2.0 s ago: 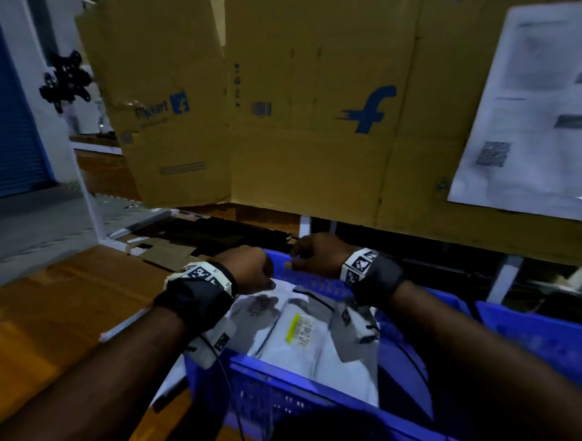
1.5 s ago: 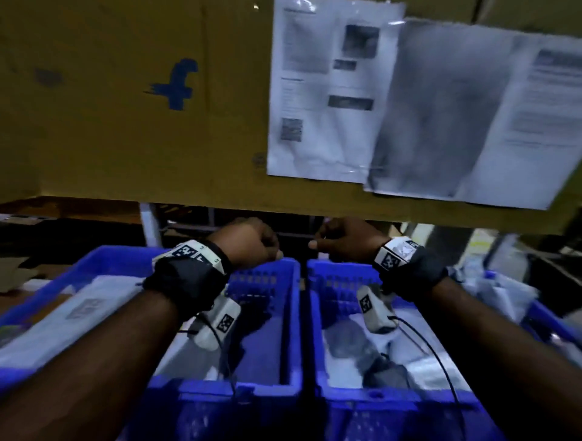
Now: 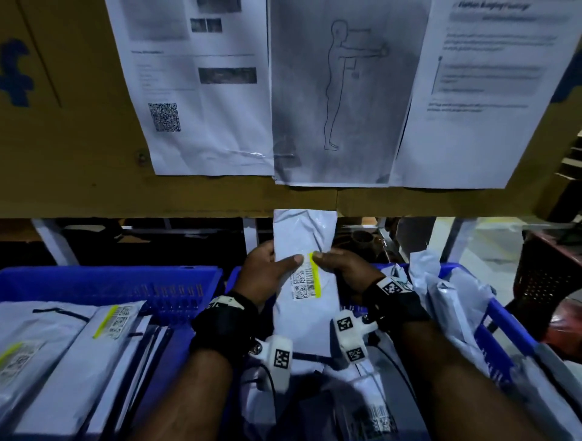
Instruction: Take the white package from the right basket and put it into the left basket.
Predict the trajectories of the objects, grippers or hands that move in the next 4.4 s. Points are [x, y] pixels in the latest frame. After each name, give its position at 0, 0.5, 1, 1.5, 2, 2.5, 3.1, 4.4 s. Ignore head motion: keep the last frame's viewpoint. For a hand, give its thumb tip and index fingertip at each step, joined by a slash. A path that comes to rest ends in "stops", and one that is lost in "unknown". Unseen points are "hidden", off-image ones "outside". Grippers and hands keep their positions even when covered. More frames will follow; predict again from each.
white package with yellow-striped label: [306, 280] [314, 275] [316, 273] [316, 273] [311, 281] [273, 240] [293, 241] [201, 290]
left hand: [299, 256]/[297, 244] [313, 288]/[313, 265] [307, 292]/[307, 265] [307, 289]/[306, 265] [309, 281]/[309, 262] [265, 241]/[259, 226] [247, 247]/[242, 234] [140, 319]/[131, 330]
right hand: [310, 258]/[303, 259] [328, 233]/[320, 233] [338, 227]/[328, 228] [340, 225]/[331, 225] [320, 232]/[312, 236] [318, 259]/[318, 238] [340, 234]/[336, 229] [261, 248]/[261, 253]

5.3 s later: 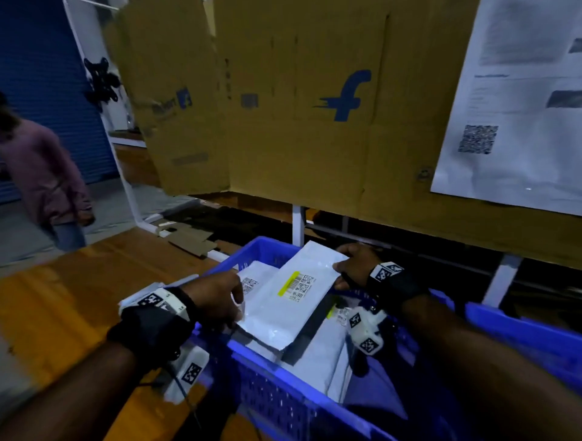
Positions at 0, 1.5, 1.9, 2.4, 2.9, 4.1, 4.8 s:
white package with yellow-striped label: [290, 295] [244, 299] [240, 301] [249, 284] stops
left hand: [236, 316]/[238, 301] [218, 319]/[211, 312] [215, 306]/[203, 307] [244, 278]/[232, 274] [439, 263]/[417, 270] outside outside
right hand: [335, 266]/[333, 255] [241, 303]/[232, 293] [240, 289]/[236, 275] [268, 264]/[273, 262] [458, 266]/[455, 266] [535, 429]/[525, 418] outside

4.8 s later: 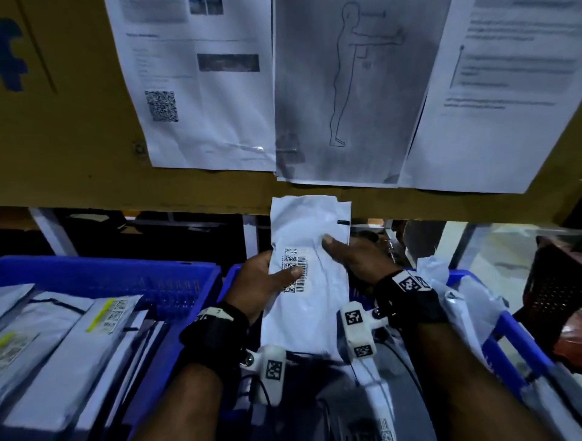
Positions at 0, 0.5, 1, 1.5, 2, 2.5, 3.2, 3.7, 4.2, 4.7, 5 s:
plain white package with barcode label: [306, 275] [286, 281] [299, 289] [326, 287] [322, 284] [257, 228] [282, 228] [254, 244] [196, 270] [79, 297] outside
white package with black stripe: [344, 227] [322, 282] [318, 338] [310, 337] [302, 337] [294, 336] stops
left hand: [299, 270]/[298, 256] [273, 267]/[274, 273] [285, 260]/[291, 269] [308, 297]/[313, 285] [302, 292]/[304, 281] [279, 258]/[275, 248] [224, 243]/[223, 231] [191, 285]/[187, 270] [122, 324]/[118, 280] [4, 366]/[7, 341] outside
right hand: [317, 240]/[310, 241] [320, 262]/[323, 263] [320, 236]/[331, 228] [361, 215]/[358, 222] [362, 212]/[359, 221] [308, 259]/[303, 247] [341, 227]/[335, 222] [322, 223]/[317, 220] [281, 231]/[282, 224] [196, 231]/[200, 218] [123, 221]/[114, 221]

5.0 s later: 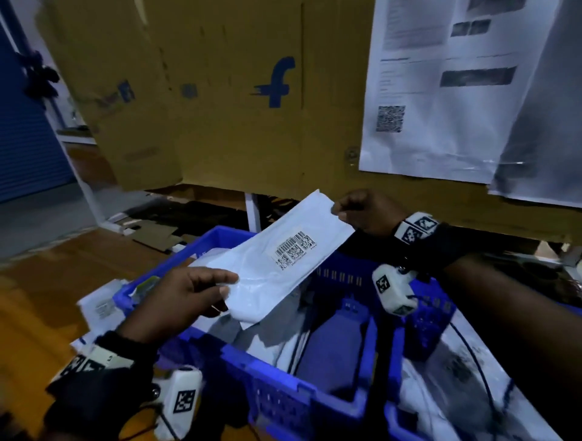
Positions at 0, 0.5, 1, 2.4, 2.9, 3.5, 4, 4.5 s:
plain white package with barcode label: [276, 258] [226, 267] [266, 305] [263, 322] [277, 319] stops
left hand: [226, 290]/[237, 280] [188, 297]/[188, 294] [237, 319]/[226, 326] [236, 322]/[219, 320] [246, 282]/[252, 261] [414, 233]/[411, 240] [509, 276]/[513, 282] [483, 313]/[471, 311]
right hand: [339, 214]/[334, 213] [285, 226]/[274, 234] [314, 261]/[302, 271] [268, 314]/[276, 286] [267, 268]/[280, 260] [441, 272]/[452, 275] [494, 319]/[540, 314] [511, 322]/[520, 336]

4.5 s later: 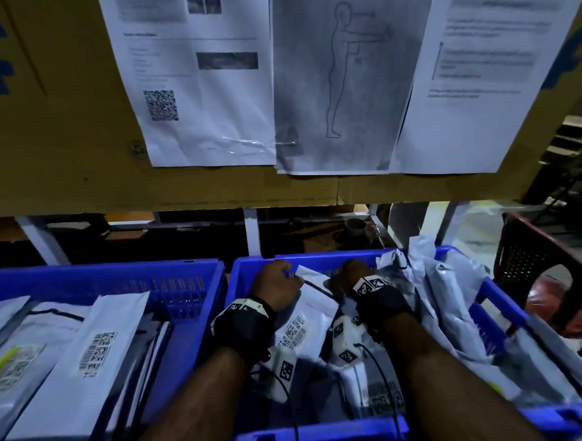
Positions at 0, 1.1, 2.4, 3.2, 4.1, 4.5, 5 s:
white package with black stripe: [303, 323] [326, 266] [297, 254] [269, 237] outside outside outside
left hand: [302, 278]/[294, 279] [293, 255]/[299, 265] [291, 254]/[291, 242] [207, 240]/[204, 221] outside outside outside
right hand: [325, 277]/[332, 286] [370, 213]/[362, 215] [318, 249]/[314, 248] [316, 241]/[309, 226] [92, 230]/[62, 222] [24, 262]/outside [21, 293]/outside

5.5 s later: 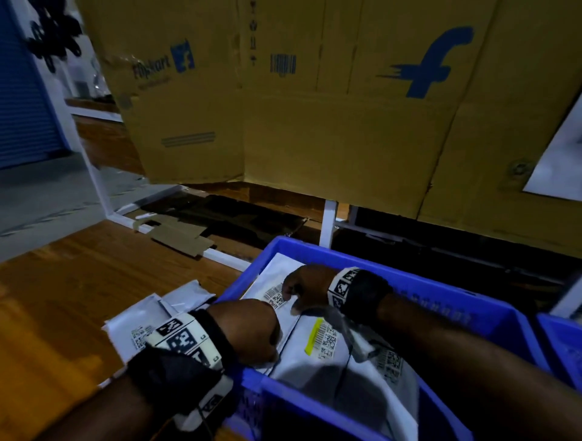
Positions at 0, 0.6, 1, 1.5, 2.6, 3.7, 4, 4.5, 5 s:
white package with black stripe: [271, 305] [299, 282] stops
left hand: [274, 354]/[261, 349] [281, 323]/[263, 320] [437, 283]/[431, 267] outside outside outside outside outside outside
right hand: [294, 312]/[288, 297] [319, 286]/[317, 274] [470, 271]/[467, 265] outside outside outside outside outside outside

